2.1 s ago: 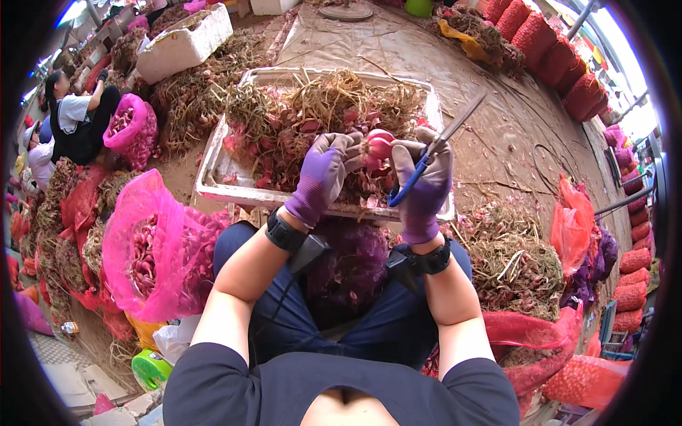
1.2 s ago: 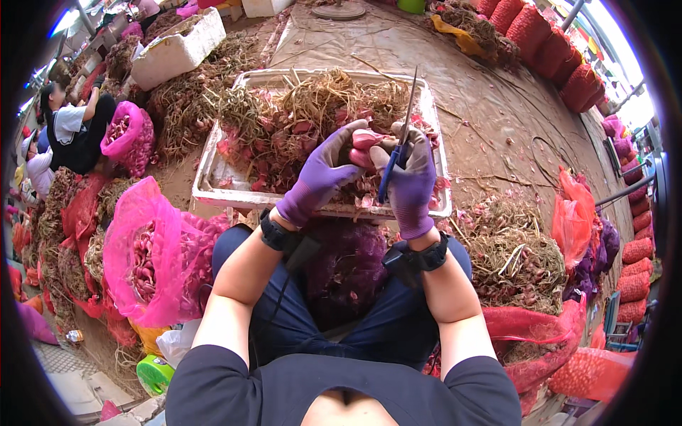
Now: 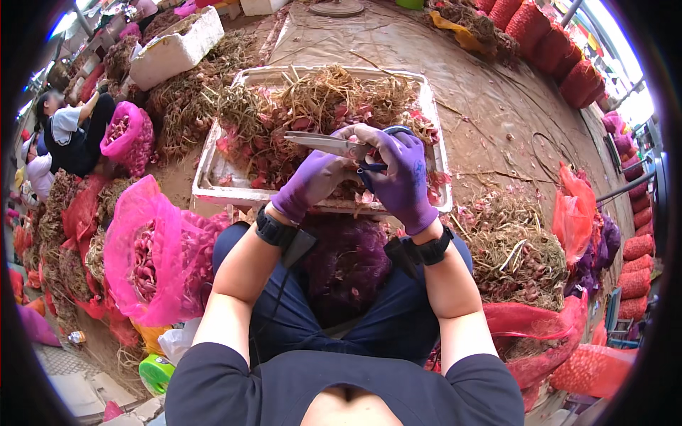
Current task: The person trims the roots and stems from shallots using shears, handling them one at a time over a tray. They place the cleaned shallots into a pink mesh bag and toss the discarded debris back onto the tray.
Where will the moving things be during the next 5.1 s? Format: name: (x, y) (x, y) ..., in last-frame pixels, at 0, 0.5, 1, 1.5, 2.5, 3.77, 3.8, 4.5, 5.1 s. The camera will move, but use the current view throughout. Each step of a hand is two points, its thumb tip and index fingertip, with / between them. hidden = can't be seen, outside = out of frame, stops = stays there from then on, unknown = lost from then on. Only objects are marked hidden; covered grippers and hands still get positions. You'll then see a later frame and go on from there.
blue-handled shears: (359, 151) (379, 137) (364, 142) (404, 133) (389, 140) (395, 135) (397, 135) (391, 136) (404, 128)
cluster of pink shallots: (353, 155) (357, 141) (355, 154) (360, 142) (364, 145) (361, 154) (361, 154) (361, 154) (339, 140)
left hand: (354, 151)/(368, 128) (355, 148)/(364, 123) (362, 164)/(365, 126) (353, 146)/(362, 121) (363, 157)/(351, 145) (355, 152)/(367, 128) (356, 153)/(368, 128) (352, 140)/(373, 133) (333, 127)/(342, 120)
right hand: (362, 159)/(361, 135) (367, 150)/(382, 123) (359, 159)/(366, 131) (383, 131)/(391, 115) (367, 144)/(382, 132) (378, 143)/(385, 124) (377, 145)/(382, 126) (378, 147)/(386, 127) (374, 137)/(395, 117)

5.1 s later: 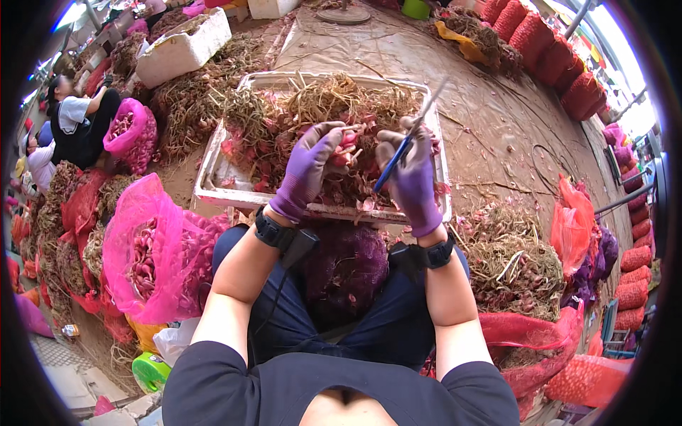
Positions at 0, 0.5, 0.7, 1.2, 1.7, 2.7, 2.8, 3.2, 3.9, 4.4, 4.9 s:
blue-handled shears: (408, 138) (368, 156) (370, 155) (375, 154) (392, 157) (360, 158) (360, 158) (395, 164) (381, 162) (394, 153) (385, 152)
cluster of pink shallots: (344, 147) (331, 135) (336, 137) (340, 141) (341, 148) (319, 137) (319, 136) (319, 136) (350, 155) (337, 156) (338, 165)
left hand: (338, 134)/(348, 128) (327, 122)/(329, 111) (333, 127)/(337, 114) (329, 124)/(336, 116) (331, 130)/(343, 132) (311, 117)/(314, 112) (310, 116)/(313, 112) (307, 117)/(318, 116) (344, 154)/(347, 135) (333, 150)/(340, 147) (329, 154)/(338, 141)
right hand: (378, 146)/(399, 126) (345, 173)/(368, 153) (348, 167)/(368, 154) (345, 175)/(374, 147) (355, 166)/(377, 140) (344, 191)/(365, 152) (344, 190)/(364, 152) (362, 161)/(382, 140) (359, 167)/(367, 147) (367, 164)/(375, 139) (359, 166)/(367, 140)

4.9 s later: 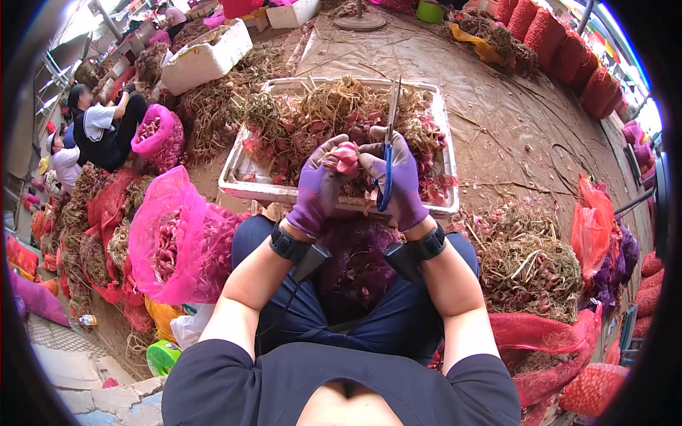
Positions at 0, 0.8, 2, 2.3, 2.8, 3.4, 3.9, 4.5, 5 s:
blue-handled shears: (388, 144) (342, 163) (371, 144) (365, 146) (373, 148) (352, 157) (351, 162) (406, 137) (415, 130)
cluster of pink shallots: (345, 158) (303, 138) (343, 162) (330, 157) (342, 162) (309, 148) (304, 153) hidden hidden
left hand: (336, 147)/(345, 136) (291, 129)/(306, 122) (342, 147)/(349, 150) (332, 152)/(334, 144) (343, 152)/(342, 150) (295, 128)/(321, 122) (299, 135)/(317, 130) (126, 196)/(138, 193) (193, 180)/(191, 167)
right hand: (363, 157)/(372, 134) (323, 193)/(350, 165) (359, 157)/(367, 136) (349, 159)/(358, 137) (353, 161)/(358, 143) (338, 181)/(355, 146) (344, 177)/(355, 159) (395, 128)/(412, 127) (400, 130)/(417, 133)

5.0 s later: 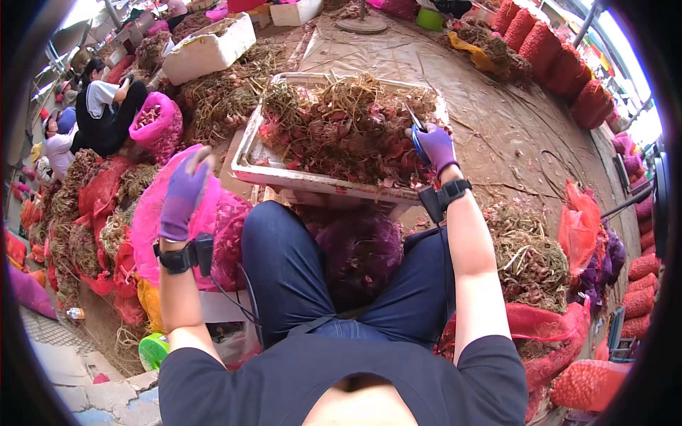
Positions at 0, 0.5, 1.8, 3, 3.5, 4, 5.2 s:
blue-handled shears: (420, 130) (418, 137) (357, 138) (354, 141) (377, 124) (397, 124) (412, 118)
shallot with loose red skin: hidden hidden (331, 112) (321, 125) (342, 132) (377, 136) (376, 135)
tangled bunch of dry shallot stalks: (352, 98) (356, 92) (357, 90) (363, 87) stops
left hand: (210, 161)/(206, 150) (357, 112)/(342, 106) (333, 104)/(330, 107) (324, 118)/(328, 116) (338, 123)/(344, 114) (364, 124)/(377, 121) (370, 135)/(379, 115)
right hand: (407, 129)/(421, 133) (399, 127)/(404, 133) (354, 122)/(341, 145) (357, 131)/(344, 158) (357, 128)/(363, 121) (384, 133)/(390, 115) (397, 120)/(399, 111)

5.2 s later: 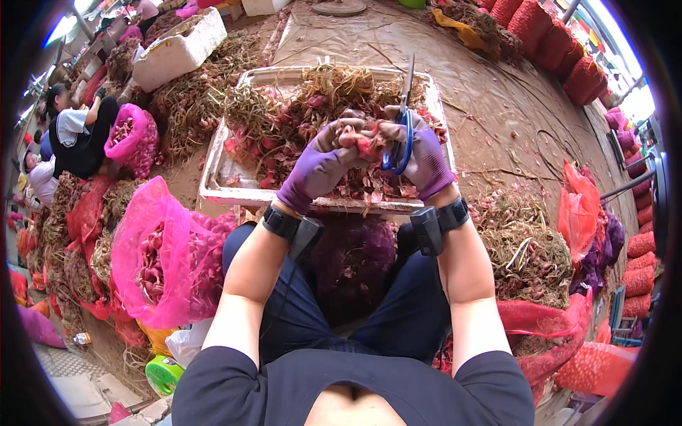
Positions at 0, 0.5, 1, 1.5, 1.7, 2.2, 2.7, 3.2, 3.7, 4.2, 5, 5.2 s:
blue-handled shears: (403, 117) (377, 123) (392, 126) (418, 113) (386, 127) (377, 122) (404, 117) (400, 146) (385, 128) (386, 127) (382, 131) (391, 128)
shallot with loose red skin: (360, 142) (355, 134) (357, 140) (342, 132) (347, 129) (354, 127) (355, 142) (344, 137) (335, 132) (356, 143) (359, 148) (360, 149)
left hand: (352, 143)/(362, 116) (355, 142)/(362, 124) (358, 150)/(367, 134) (322, 131)/(355, 121) (331, 127)/(356, 122) (353, 132)/(360, 123) (340, 143)/(350, 129) (303, 106)/(311, 105) (346, 134)/(336, 108) (363, 150)/(370, 128) (333, 123)/(339, 121) (352, 141)/(362, 138)
right hand: (385, 121)/(387, 109) (365, 135)/(373, 115) (376, 141)/(372, 125) (396, 117)/(405, 107) (368, 125)/(377, 107) (359, 135)/(364, 110) (382, 127)/(387, 107) (386, 143)/(374, 115) (364, 134)/(371, 125) (364, 143)/(373, 124) (363, 142)/(371, 128) (369, 135)/(381, 123)

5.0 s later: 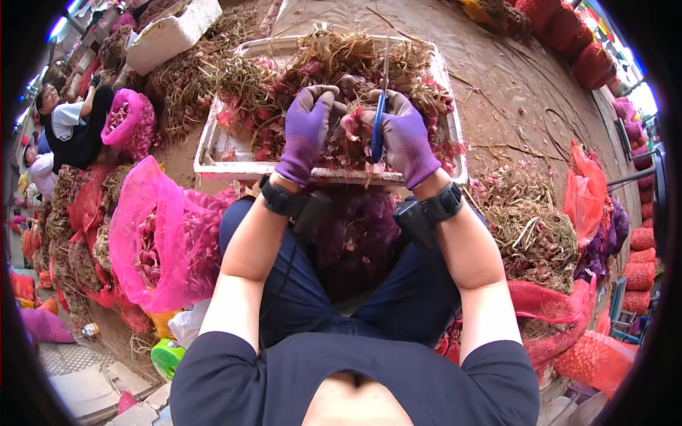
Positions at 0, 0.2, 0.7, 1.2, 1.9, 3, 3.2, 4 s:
blue-handled shears: (383, 98) (393, 95) (395, 91) (383, 94) (373, 97) (379, 93) (381, 92) (401, 84)
shallot with loose red skin: (358, 116) (359, 117) (361, 105) (349, 108) (343, 108) (356, 106) (357, 109) (310, 99)
left hand: (330, 90)/(336, 88) (350, 108)/(362, 105) (356, 110)/(366, 100) (346, 116)/(352, 97) (336, 103)/(340, 88) (361, 117)/(356, 108) (358, 115)/(358, 112) (314, 89)/(309, 82)
right hand: (362, 110)/(371, 95) (369, 102)/(381, 90) (370, 108)/(383, 84) (358, 106)/(371, 86) (354, 110)/(360, 93) (356, 108)/(370, 83) (356, 108)/(371, 84) (375, 101)/(386, 75)

